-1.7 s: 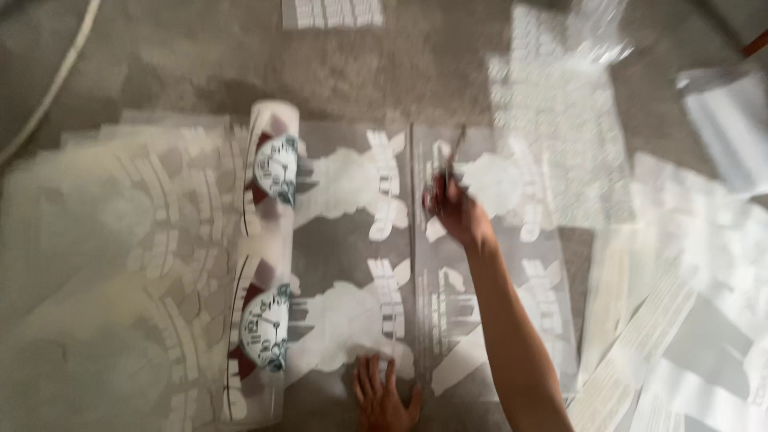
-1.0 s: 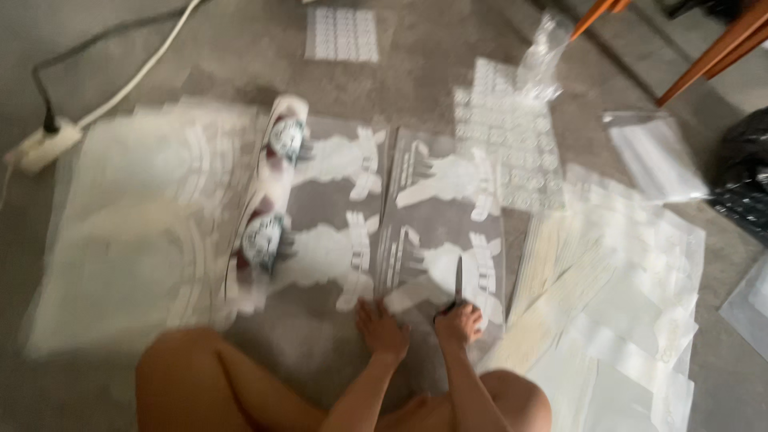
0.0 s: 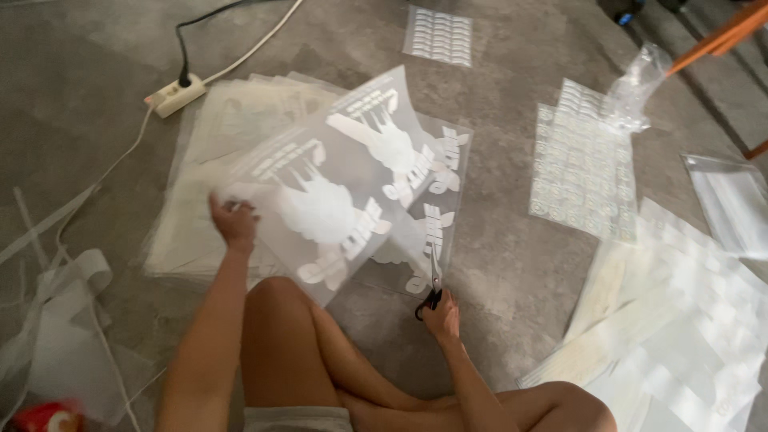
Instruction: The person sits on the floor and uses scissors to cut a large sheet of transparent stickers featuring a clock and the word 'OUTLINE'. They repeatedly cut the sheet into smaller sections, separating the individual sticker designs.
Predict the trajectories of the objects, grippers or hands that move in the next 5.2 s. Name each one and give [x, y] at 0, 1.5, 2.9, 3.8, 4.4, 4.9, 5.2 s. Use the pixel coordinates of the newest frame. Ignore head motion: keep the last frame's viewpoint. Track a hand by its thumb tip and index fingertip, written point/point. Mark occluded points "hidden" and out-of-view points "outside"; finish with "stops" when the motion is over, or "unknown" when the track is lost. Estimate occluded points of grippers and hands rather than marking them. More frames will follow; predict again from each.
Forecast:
black-handled scissors: [432, 288] [465, 312] [471, 312] [480, 321] [484, 321] [492, 366] [488, 369]
roll of transparent clock sticker film: hidden [369, 186] [359, 173] [310, 167] [310, 181] [314, 182] [319, 181]
cut transparent sheet with two sticker designs: [336, 186] [261, 191] stops
left hand: [248, 206]/[211, 191] [342, 255]/[331, 226] [338, 234]/[303, 204] [271, 228]/[248, 214] [418, 304]/[396, 313] [463, 295]/[444, 306] [466, 300]/[460, 313]
right hand: [430, 308]/[435, 300] [450, 327]/[472, 312] [452, 313]/[476, 308] [461, 316]/[486, 320] [468, 321]/[484, 317] [496, 368]/[480, 369] [494, 368]/[480, 371]

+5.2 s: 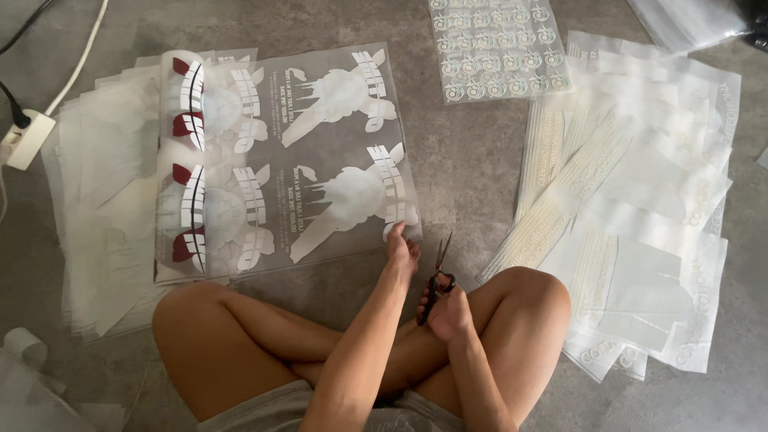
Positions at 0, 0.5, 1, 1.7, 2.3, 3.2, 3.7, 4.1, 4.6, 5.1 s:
black-handled scissors: [434, 278] [431, 282] [422, 275] [423, 276] [422, 273] [419, 265] [418, 253] [417, 238] [411, 217] [405, 196]
left hand: [402, 220]/[404, 234] [388, 214]/[398, 229] [416, 240]/[418, 248] [417, 248]/[421, 258] [419, 248]/[418, 254] [420, 250]/[417, 256] [420, 256]/[418, 263] stops
right hand: [439, 275]/[428, 284] [434, 276]/[426, 289] [420, 271]/[417, 290] [420, 278]/[423, 286] [419, 277]/[420, 285] [418, 273]/[422, 284] [417, 256]/[420, 266] [416, 245]/[416, 252] [410, 224]/[412, 232] [404, 203]/[409, 208]

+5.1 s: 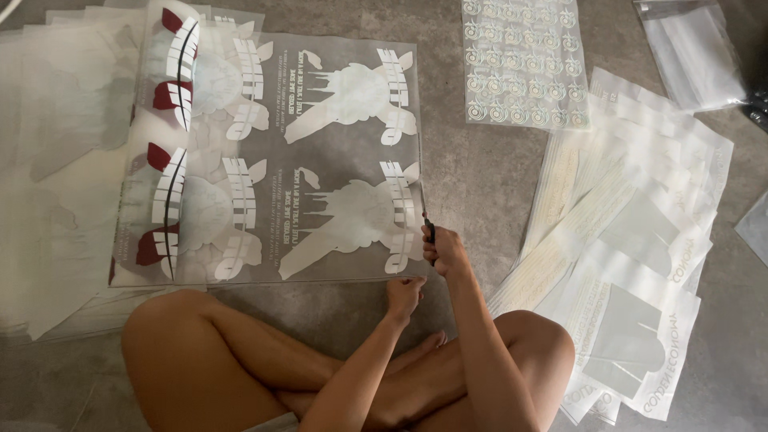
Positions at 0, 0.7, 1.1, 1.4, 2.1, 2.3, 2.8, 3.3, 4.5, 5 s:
black-handled scissors: [426, 221] [426, 212] [425, 210] [423, 209] [426, 207] [426, 203] [425, 196] [424, 185] [421, 150] [420, 131]
left hand: [422, 282]/[421, 288] [421, 288]/[421, 294] [427, 276]/[420, 239] [423, 281]/[427, 254] stops
right hand: [423, 228]/[428, 235] [422, 217]/[426, 223] [423, 217]/[422, 216] [420, 218]/[421, 213] [424, 216]/[425, 209] [424, 211]/[425, 204] [423, 204]/[424, 197] [422, 192]/[422, 188] [423, 165]/[424, 163] [423, 146]/[419, 140]

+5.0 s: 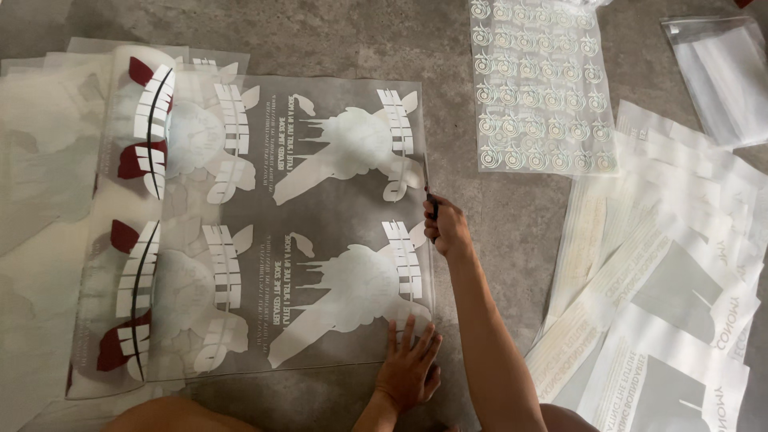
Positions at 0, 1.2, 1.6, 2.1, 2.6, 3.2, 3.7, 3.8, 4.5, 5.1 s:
black-handled scissors: [430, 196] [463, 174] [488, 288] [486, 326] [471, 315] [375, 325] [457, 316] [437, 312] [433, 298] [475, 270]
roll of transparent clock sticker film: [130, 216] [130, 215] [130, 215] [130, 215] [130, 215] [130, 215] [130, 212] [120, 219] [90, 216] [138, 205]
thin strip of clear film: [433, 282] [438, 258] [433, 253] [431, 276] [132, 335] hidden hidden hidden hidden hidden
left hand: [439, 370]/[440, 338] [439, 363]/[442, 351] [421, 356]/[418, 351] [439, 379]/[440, 367] outside outside/[32, 417] [181, 337]/[114, 314] [175, 335]/[101, 315] [96, 363]/[62, 312] [132, 340]/[93, 293]
right hand: [433, 211]/[429, 206] [465, 184]/[459, 177] [483, 308]/[488, 289] [478, 345]/[490, 325] [464, 331]/[462, 323] [380, 346]/[384, 316] [448, 342]/[467, 317] [425, 340]/[449, 318] [425, 326]/[440, 297] [465, 297]/[477, 272]

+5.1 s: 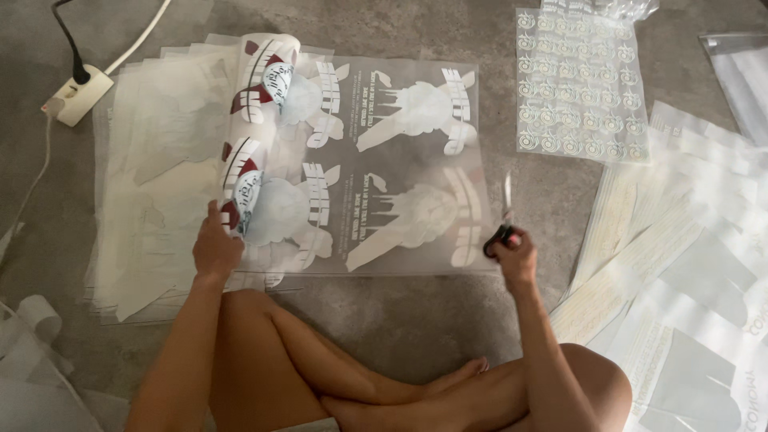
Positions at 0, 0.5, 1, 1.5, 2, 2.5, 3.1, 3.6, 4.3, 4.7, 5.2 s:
black-handled scissors: [505, 226] [617, 209] [613, 240] [561, 244] [454, 337] [440, 324] [440, 318] [438, 316] [435, 285] [435, 261] [436, 222]
roll of transparent clock sticker film: [252, 144] [315, 138] [324, 140] [281, 154] [295, 152] [299, 143] [296, 143] [295, 148] stops
left hand: [236, 241]/[215, 203] [308, 232]/[280, 197] [332, 230]/[291, 205] [333, 255]/[318, 243] [417, 249]/[419, 264] [425, 270]/[424, 277] [425, 269]/[424, 276] [426, 272]/[425, 282] [428, 276]/[425, 279] [424, 281]/[426, 287] [426, 276]/[419, 288]
right hand: [494, 248]/[507, 229] [591, 232]/[621, 214] [590, 253]/[617, 248] [566, 255]/[546, 249] [455, 336]/[447, 341] [438, 325]/[435, 336] [436, 320]/[438, 328] [435, 318]/[440, 328] [432, 289]/[438, 298] [431, 263]/[436, 271] [432, 225]/[436, 232]

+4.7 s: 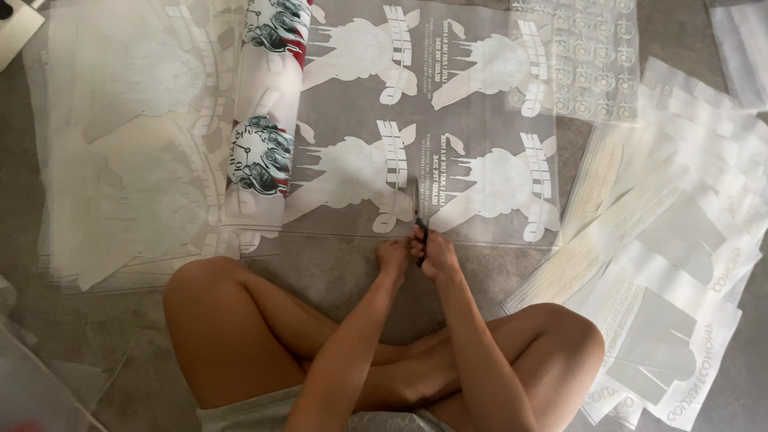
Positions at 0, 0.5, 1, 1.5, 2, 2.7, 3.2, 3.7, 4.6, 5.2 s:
black-handled scissors: [419, 222] [420, 182] [424, 153] [424, 150] [425, 119] [421, 63] [426, 16] [487, 154] [508, 208] [262, 165]
cut transparent sheet with two sticker designs: hidden hidden hidden hidden hidden [491, 128] [491, 128] [491, 128] [499, 117] [270, 50]
left hand: [408, 242]/[410, 249] [410, 237]/[402, 249] [412, 251]/[406, 260] [427, 213]/[403, 179] [426, 215]/[403, 181] [423, 210]/[401, 176] [424, 208]/[402, 177] [418, 205]/[414, 179] [466, 211]/[471, 178] [173, 179]/[163, 137]
right hand: [414, 225]/[420, 233] [416, 184]/[420, 192] [420, 156]/[425, 163] [419, 155]/[422, 158] [421, 126]/[423, 128] [423, 74]/[419, 55] [426, 31]/[425, 21] [472, 170]/[487, 161] [485, 227]/[513, 220] [262, 195]/[279, 167]

